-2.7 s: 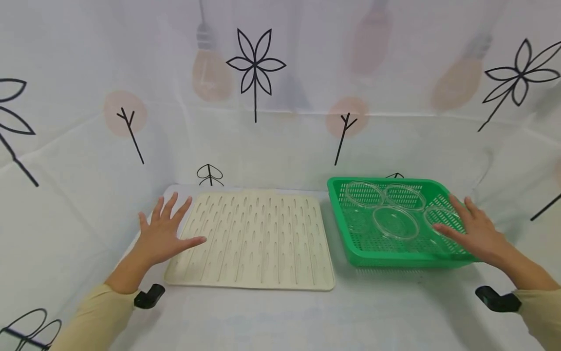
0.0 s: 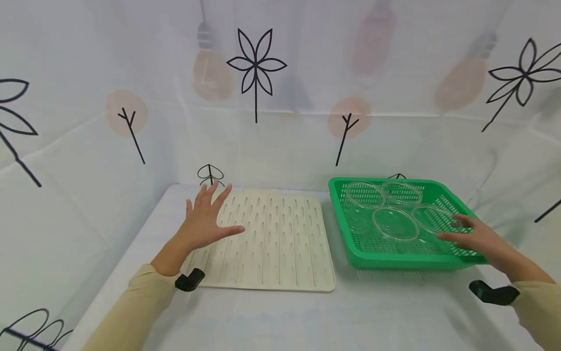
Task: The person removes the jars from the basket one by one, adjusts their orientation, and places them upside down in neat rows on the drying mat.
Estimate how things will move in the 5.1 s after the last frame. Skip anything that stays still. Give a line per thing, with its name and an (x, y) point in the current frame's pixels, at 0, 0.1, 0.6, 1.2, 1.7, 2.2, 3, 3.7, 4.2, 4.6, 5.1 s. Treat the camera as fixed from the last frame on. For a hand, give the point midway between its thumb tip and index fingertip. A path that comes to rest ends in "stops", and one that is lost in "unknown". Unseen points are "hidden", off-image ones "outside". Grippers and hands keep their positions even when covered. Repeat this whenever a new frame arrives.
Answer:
clear plastic jar: (430, 230) (429, 230) (430, 228) (437, 221) (443, 210) (440, 199) (413, 185) (385, 181) (362, 180) (348, 182) (334, 184)
right hand: (459, 226) (459, 226) (458, 221) (464, 211) (468, 196) (463, 182) (429, 168) (395, 167) (372, 167) (357, 169) (340, 176)

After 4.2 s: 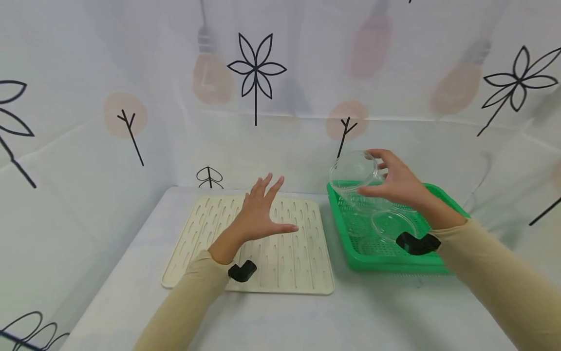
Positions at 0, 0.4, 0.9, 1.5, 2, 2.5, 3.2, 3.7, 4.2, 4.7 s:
clear plastic jar: (361, 183) (347, 185) (333, 187) (322, 191) (318, 193) (312, 193) (308, 191) (307, 189) stops
left hand: (297, 203) (305, 201) (314, 196) (319, 191) (318, 195) (306, 193) (294, 191) (290, 191) stops
right hand: (370, 170) (356, 172) (339, 179) (328, 189) (323, 193) (330, 181) (340, 187) (332, 203) (318, 210) (325, 201)

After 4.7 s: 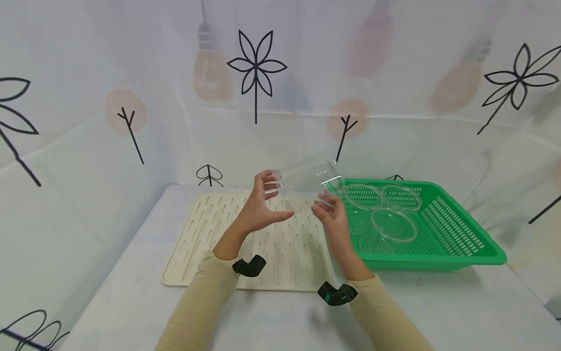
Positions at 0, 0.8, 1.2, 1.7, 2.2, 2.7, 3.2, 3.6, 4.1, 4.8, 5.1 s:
clear plastic jar: (307, 183) (307, 183) (308, 183) (306, 181) (301, 178) (288, 178) (272, 180) (255, 182) (237, 188) (234, 196) (233, 196)
left hand: (290, 192) (294, 201) (295, 202) (277, 204) (245, 215) (221, 239) (200, 259) (192, 270) (189, 271) unknown
right hand: (326, 199) (332, 183) (332, 182) (329, 180) (323, 178) (309, 179) (291, 180) (271, 180) (251, 183) (249, 195) (248, 197)

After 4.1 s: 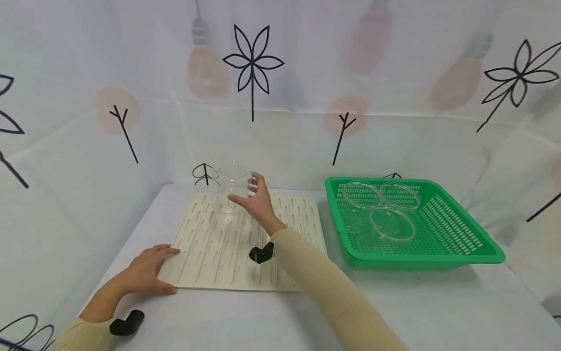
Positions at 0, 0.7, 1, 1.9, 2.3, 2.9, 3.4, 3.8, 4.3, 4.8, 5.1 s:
right hand: (248, 183) (246, 195) (245, 196) (250, 194) (255, 187) (270, 178) (291, 176) (307, 178) (333, 180) (365, 176) (383, 176)

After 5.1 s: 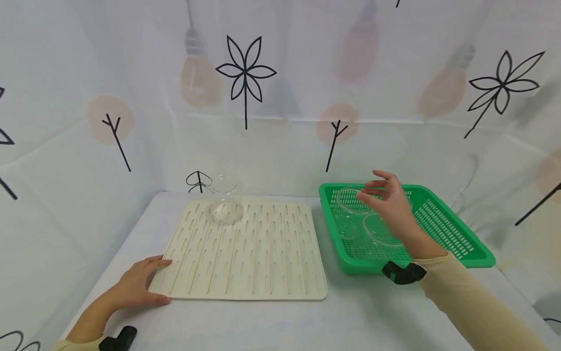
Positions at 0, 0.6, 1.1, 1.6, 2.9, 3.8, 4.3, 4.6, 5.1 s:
clear plastic jar: (388, 213) (388, 213) (388, 213) (388, 213) (389, 212) (398, 195) (403, 190) (400, 188) (395, 184)
right hand: (375, 181) (403, 179) (408, 180) (414, 191) (409, 206) (419, 185) (420, 178) (415, 176) (409, 174)

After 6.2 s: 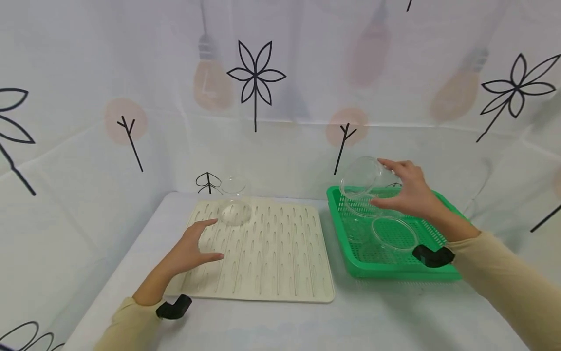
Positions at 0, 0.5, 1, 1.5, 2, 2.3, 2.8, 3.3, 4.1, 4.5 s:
clear plastic jar: (373, 188) (357, 193) (339, 199) (324, 202) (317, 208) (314, 212) (310, 211) (308, 208) (306, 204) (305, 200)
left hand: (227, 239) (264, 222) (286, 216) (301, 210) (307, 210) (309, 210) (304, 210) (296, 208) (287, 204) (287, 201)
right hand: (384, 180) (365, 186) (346, 196) (331, 202) (321, 208) (319, 211) (320, 208) (328, 201) (332, 212) (326, 217)

